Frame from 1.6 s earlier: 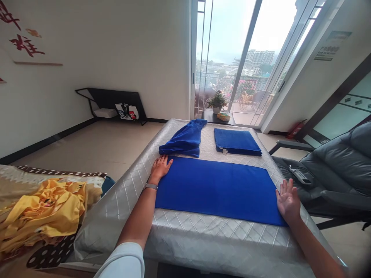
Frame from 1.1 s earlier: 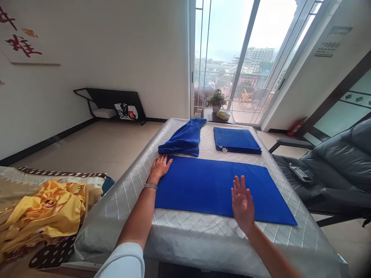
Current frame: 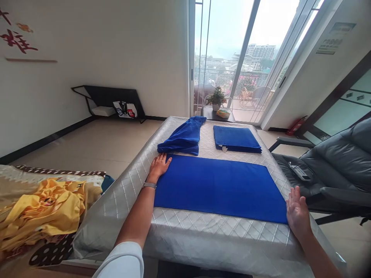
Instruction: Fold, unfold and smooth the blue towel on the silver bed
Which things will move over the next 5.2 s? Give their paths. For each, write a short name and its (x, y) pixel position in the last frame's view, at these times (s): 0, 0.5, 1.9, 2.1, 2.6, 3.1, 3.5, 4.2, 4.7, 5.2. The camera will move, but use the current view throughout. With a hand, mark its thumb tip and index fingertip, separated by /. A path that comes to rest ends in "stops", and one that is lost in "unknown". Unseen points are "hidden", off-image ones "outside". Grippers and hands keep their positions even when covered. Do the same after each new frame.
right hand: (305, 196)/(296, 185) (263, 179)/(257, 169) (281, 171)/(274, 162) (246, 161)/(240, 154) (240, 158)/(236, 152) (285, 164)/(279, 158) (284, 162)/(278, 155) (258, 157)/(251, 151) (289, 166)/(281, 159) (289, 167)/(280, 159)

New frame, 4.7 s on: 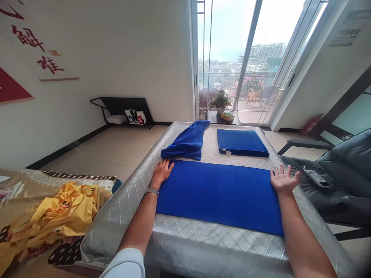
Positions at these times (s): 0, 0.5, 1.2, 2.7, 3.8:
left hand: (173, 164)/(169, 159) (171, 162)/(172, 158) (208, 158)/(210, 154) (203, 163)/(205, 159) (159, 163)/(160, 162)

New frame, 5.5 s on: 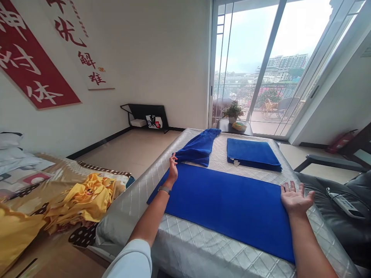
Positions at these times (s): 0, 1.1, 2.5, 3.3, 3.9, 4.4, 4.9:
left hand: (177, 160)/(178, 161) (160, 176)/(165, 170) (180, 172)/(184, 166) (164, 184)/(167, 176) (210, 206)/(217, 190) (174, 196)/(177, 185) (177, 191)/(181, 180)

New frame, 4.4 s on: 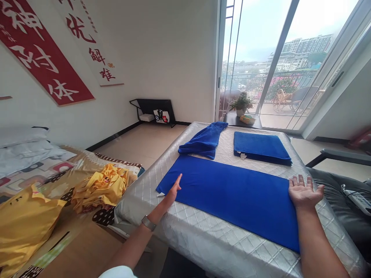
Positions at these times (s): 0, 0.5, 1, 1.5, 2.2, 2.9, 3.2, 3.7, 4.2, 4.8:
left hand: (181, 185)/(184, 175) (184, 181)/(188, 171) (212, 182)/(214, 170) unknown
right hand: (323, 185)/(309, 175) (323, 185)/(309, 174) (323, 185)/(309, 174) (323, 185)/(309, 174) (322, 185)/(309, 174) (320, 184)/(308, 175) (320, 184)/(308, 174) (289, 177)/(288, 173) (285, 181)/(286, 178) (294, 182)/(290, 180)

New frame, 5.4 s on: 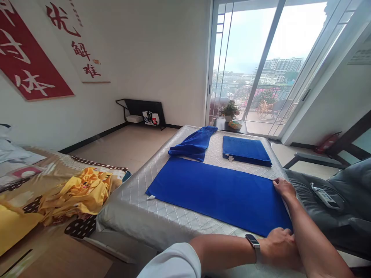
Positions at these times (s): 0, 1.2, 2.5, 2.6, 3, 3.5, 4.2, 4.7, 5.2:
blue towel: (219, 193) (225, 198) (200, 194) (200, 194) (200, 188) (206, 177) (257, 192) (214, 197) (213, 193)
left hand: (308, 264)/(298, 256) (282, 224)/(275, 220) (159, 193)/(160, 191) (159, 193)/(160, 191) (159, 182)/(162, 177) (154, 150)/(160, 139) (177, 191)/(192, 189) (179, 190)/(185, 190) (172, 205)/(179, 202)
right hand: (274, 181)/(273, 183) (271, 163)/(269, 164) (184, 158)/(182, 158) (184, 157)/(183, 157) (209, 152)/(208, 151) (255, 152)/(256, 149) unknown

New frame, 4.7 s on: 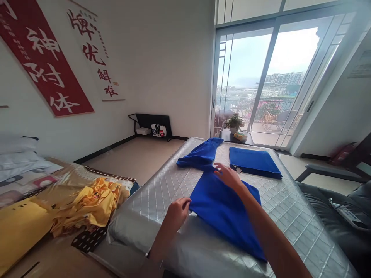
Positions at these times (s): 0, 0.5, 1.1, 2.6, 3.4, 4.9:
blue towel: (223, 210) (221, 205) (221, 202) (225, 199) (224, 203) (224, 202)
left hand: (189, 201)/(194, 201) (181, 217)/(188, 214) (182, 209)/(185, 207) (191, 207)/(192, 209) (186, 215)/(189, 215) (209, 218)/(200, 199)
right hand: (218, 170)/(215, 166) (257, 249)/(253, 250) (265, 248)/(260, 241) (261, 239)/(258, 236) (252, 233)/(252, 233) (245, 231)/(250, 218)

